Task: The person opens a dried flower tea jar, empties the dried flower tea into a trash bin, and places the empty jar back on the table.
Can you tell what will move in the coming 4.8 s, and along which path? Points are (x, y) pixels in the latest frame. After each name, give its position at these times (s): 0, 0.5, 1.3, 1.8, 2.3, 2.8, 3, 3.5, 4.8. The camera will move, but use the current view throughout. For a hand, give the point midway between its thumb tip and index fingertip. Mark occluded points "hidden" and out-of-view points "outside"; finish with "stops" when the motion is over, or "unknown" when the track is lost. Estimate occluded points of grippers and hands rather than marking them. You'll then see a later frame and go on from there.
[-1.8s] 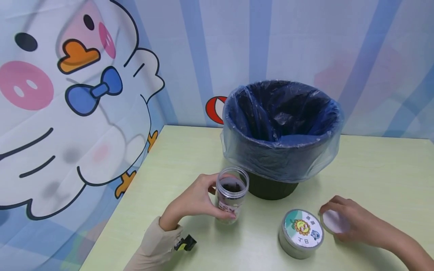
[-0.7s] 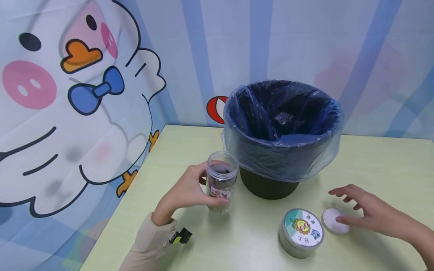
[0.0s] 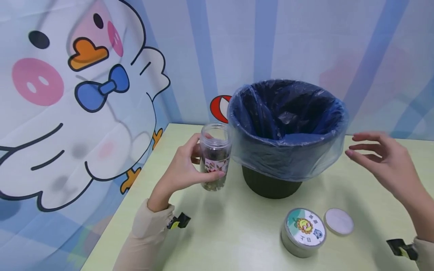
clear plastic jar with floral label: (215, 157) (209, 130) (214, 105) (219, 95) (224, 83) (228, 81) (229, 81) (233, 78) (233, 82)
left hand: (217, 154) (212, 129) (214, 107) (217, 99) (221, 93) (226, 88) (227, 88) (231, 86) (234, 88)
right hand: (339, 143) (325, 126) stops

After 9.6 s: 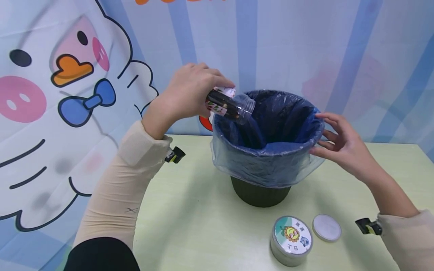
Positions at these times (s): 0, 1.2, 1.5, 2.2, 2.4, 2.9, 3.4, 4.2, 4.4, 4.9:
clear plastic jar with floral label: (223, 101) (224, 97) (224, 95) stops
left hand: (221, 103) (221, 99) (222, 97) (222, 94) (223, 95) (221, 94) (225, 93) (222, 93) (221, 92) (222, 96)

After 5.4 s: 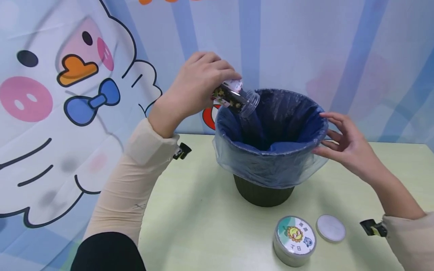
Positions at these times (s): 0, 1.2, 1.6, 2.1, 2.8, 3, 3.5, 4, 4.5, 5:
clear plastic jar with floral label: (229, 91) (233, 92) (234, 92) (234, 93) (235, 93) (235, 93) (239, 90) (240, 90) (248, 96) (248, 95)
left hand: (227, 93) (231, 87) (231, 91) (232, 93) (232, 94) (231, 92) (237, 86) (244, 86) (256, 95) (258, 96)

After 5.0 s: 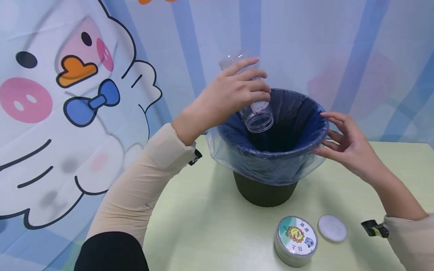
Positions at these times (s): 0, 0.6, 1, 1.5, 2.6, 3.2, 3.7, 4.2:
clear plastic jar with floral label: (248, 94) (249, 95) (250, 97) (250, 97) (247, 101) (243, 79) (228, 75) (223, 84)
left hand: (258, 95) (258, 97) (258, 99) (258, 100) (240, 99) (236, 88) (227, 83) (222, 92)

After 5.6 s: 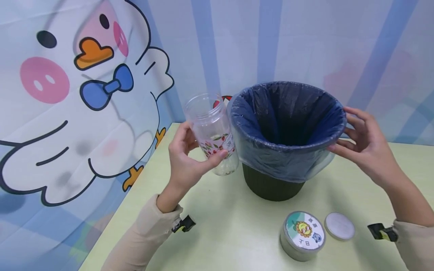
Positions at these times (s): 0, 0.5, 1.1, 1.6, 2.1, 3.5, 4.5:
clear plastic jar with floral label: (214, 135) (224, 162) (234, 187) (237, 196) (238, 199) stops
left hand: (213, 136) (224, 161) (234, 185) (237, 192) (238, 194) (239, 199) (240, 197)
right hand: (329, 129) (330, 132) (334, 144) (328, 160) (320, 177) (322, 198) (324, 212)

